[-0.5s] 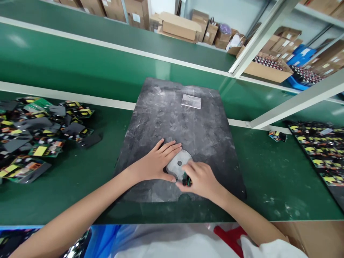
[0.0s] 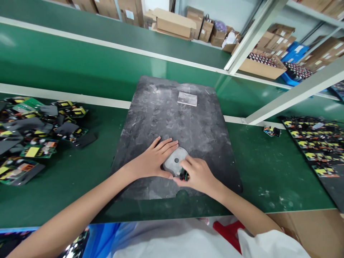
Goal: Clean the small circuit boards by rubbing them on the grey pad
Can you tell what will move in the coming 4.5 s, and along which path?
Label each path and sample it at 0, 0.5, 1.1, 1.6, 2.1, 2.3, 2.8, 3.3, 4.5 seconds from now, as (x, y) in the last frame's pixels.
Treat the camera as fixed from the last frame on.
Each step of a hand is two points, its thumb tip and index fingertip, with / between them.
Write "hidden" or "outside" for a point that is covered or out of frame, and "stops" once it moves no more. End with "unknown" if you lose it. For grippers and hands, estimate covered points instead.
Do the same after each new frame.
small green circuit board: (184, 175) (187, 168) (185, 173) stops

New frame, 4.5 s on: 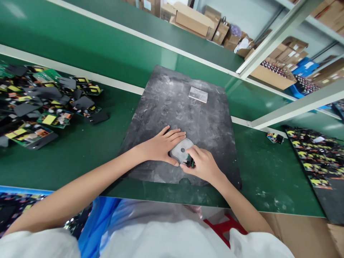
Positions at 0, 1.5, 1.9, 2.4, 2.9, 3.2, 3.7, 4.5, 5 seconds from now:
small green circuit board: (190, 162) (188, 165) (191, 159) (192, 158) (192, 159) (192, 159) (194, 157) (194, 155) (189, 166)
right hand: (182, 163)/(186, 156) (180, 164)/(188, 160) (184, 158)/(191, 155) (184, 159)/(190, 155) (184, 160)/(190, 156) (184, 160)/(190, 156) (185, 159)/(190, 154) (186, 157)/(192, 156) (183, 162)/(189, 160)

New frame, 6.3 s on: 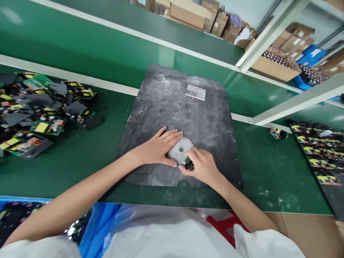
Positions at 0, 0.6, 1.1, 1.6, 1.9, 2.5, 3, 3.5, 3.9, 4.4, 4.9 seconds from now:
small green circuit board: (189, 164) (194, 160) (188, 168) (190, 164) (189, 165) (190, 163) (190, 166) (189, 169) (189, 168) (189, 167) (185, 172)
right hand: (181, 162)/(188, 160) (185, 161)/(192, 157) (181, 165)/(188, 162) (181, 166)/(188, 162) (181, 166)/(187, 163) (182, 165)/(188, 160) (182, 168)/(187, 162) (180, 171)/(186, 165) (180, 170)/(186, 165) (181, 170)/(186, 164) (177, 173)/(183, 166)

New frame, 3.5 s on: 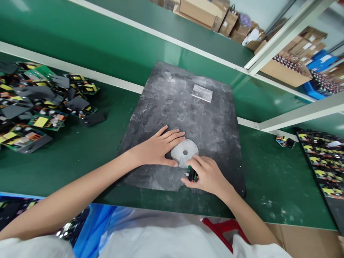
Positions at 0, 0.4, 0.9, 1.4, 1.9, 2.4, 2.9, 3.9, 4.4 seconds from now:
small green circuit board: (192, 174) (193, 172) (193, 171) (189, 176) (195, 164) (189, 178) (192, 166) (191, 164) (197, 152)
right hand: (183, 175)/(189, 170) (183, 174)/(190, 169) (184, 174)/(190, 168) (180, 177)/(186, 169) (184, 168)/(190, 165) (181, 179)/(188, 170) (184, 162)/(191, 159) (185, 161)/(192, 157) (188, 153)/(196, 151)

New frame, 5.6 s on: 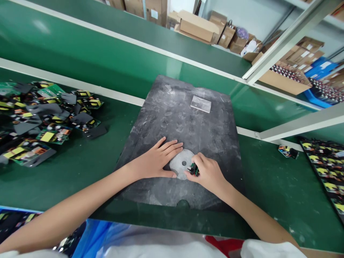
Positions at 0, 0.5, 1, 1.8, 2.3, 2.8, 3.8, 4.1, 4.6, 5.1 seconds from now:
small green circuit board: (194, 169) (194, 169) (195, 169) (188, 183) (193, 168) (190, 176) (190, 177) (190, 177) (189, 183) (191, 173)
right hand: (186, 170)/(194, 166) (186, 169)/(193, 166) (187, 169)/(193, 166) (182, 179)/(189, 176) (186, 168)/(195, 166) (183, 176)/(190, 172) (183, 177)/(189, 173) (182, 177)/(189, 173) (182, 181)/(189, 177) (185, 172)/(191, 169)

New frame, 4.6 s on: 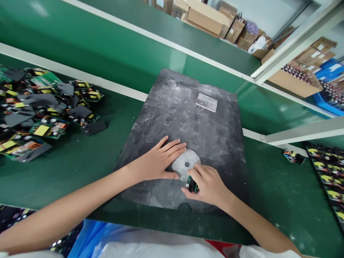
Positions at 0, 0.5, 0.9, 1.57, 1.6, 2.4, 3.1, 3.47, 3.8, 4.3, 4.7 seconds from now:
small green circuit board: (192, 185) (195, 175) (195, 176) (193, 180) (195, 173) (189, 184) (190, 184) (194, 177) (196, 169) stops
right hand: (185, 183)/(192, 179) (188, 174)/(195, 171) (187, 174)/(196, 169) (186, 177)/(195, 172) (186, 175)/(196, 171) (181, 184)/(189, 174) (184, 180)/(190, 174) (185, 177)/(193, 169) (188, 169)/(197, 164) (188, 172)/(196, 165) (189, 173)/(196, 167)

